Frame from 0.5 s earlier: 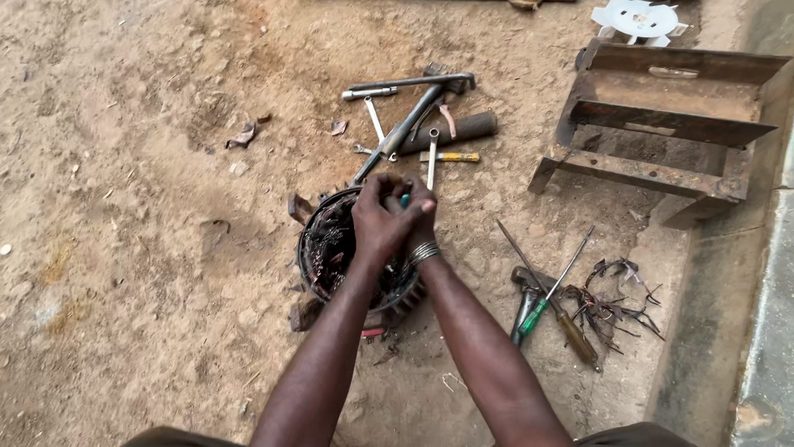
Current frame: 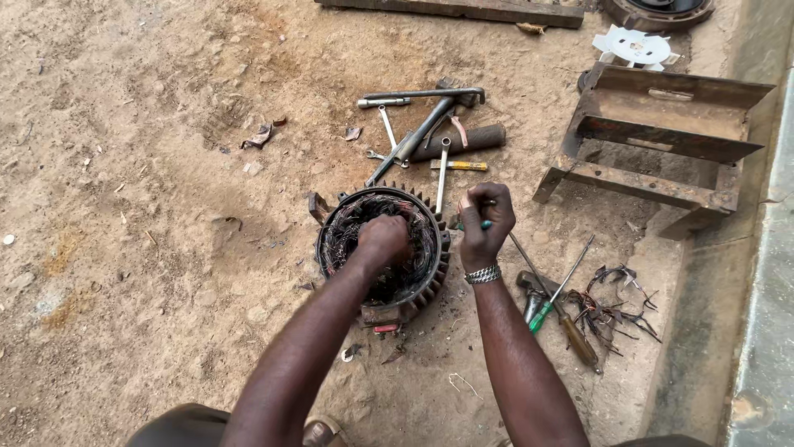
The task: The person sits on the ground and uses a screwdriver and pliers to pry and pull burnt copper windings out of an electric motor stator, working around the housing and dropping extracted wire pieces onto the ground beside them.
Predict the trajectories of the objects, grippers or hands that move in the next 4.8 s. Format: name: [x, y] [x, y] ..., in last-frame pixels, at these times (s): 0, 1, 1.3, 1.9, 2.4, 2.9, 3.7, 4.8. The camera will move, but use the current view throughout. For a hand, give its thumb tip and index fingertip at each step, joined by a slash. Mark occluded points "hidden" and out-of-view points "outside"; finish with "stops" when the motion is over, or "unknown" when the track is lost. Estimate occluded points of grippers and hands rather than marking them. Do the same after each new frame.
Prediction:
teal-handled pliers: [469, 226] [406, 217] [278, 248] [318, 257] [327, 248] [324, 249] [318, 250] [336, 256]
green-handled screwdriver: [557, 292] [557, 292] [557, 292] [574, 228] [494, 303] [484, 292] [510, 277] [478, 273]
left hand: [399, 242]/[398, 235] [416, 238]/[404, 180] [292, 253]/[275, 248] [329, 268]/[313, 262] [339, 260]/[324, 257] [334, 259]/[321, 255] [324, 264]/[317, 263] [343, 269]/[331, 268]
right hand: [462, 198]/[467, 196] [409, 216]/[412, 170] [526, 277]/[542, 267] [563, 236]/[568, 222] [563, 332]/[534, 309] [526, 294]/[523, 280] [550, 296]/[528, 281] [537, 291]/[526, 285]

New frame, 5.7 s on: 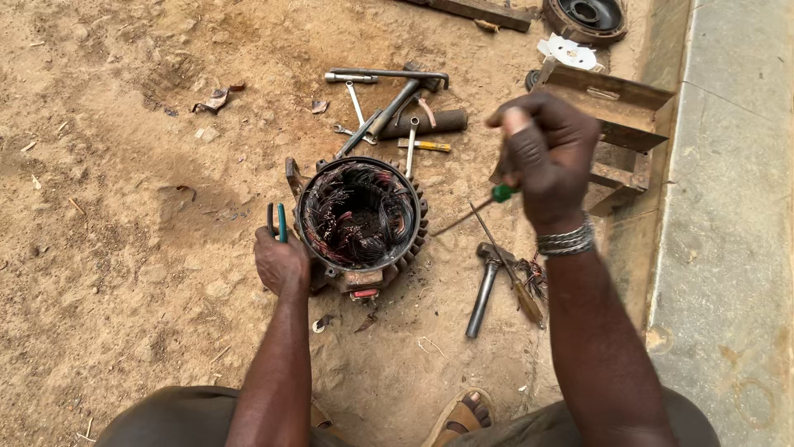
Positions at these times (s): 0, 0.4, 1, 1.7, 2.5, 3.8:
teal-handled pliers: [277, 227] [270, 241] [277, 228] [258, 173] [346, 139] [428, 207]
motor stator with burnt copper windings: [360, 222] [360, 222] [360, 227] [365, 223] [385, 266] [364, 229]
left hand: [288, 237]/[273, 236] [283, 246]/[270, 247] [285, 237]/[266, 228] [263, 168]/[254, 165] [340, 135]/[336, 117] [403, 152]/[398, 138]
right hand: [514, 116]/[497, 127] [438, 206]/[433, 212] [395, 173]/[391, 160] [414, 216]/[413, 185] [349, 159]/[349, 134] [436, 198]/[438, 199]

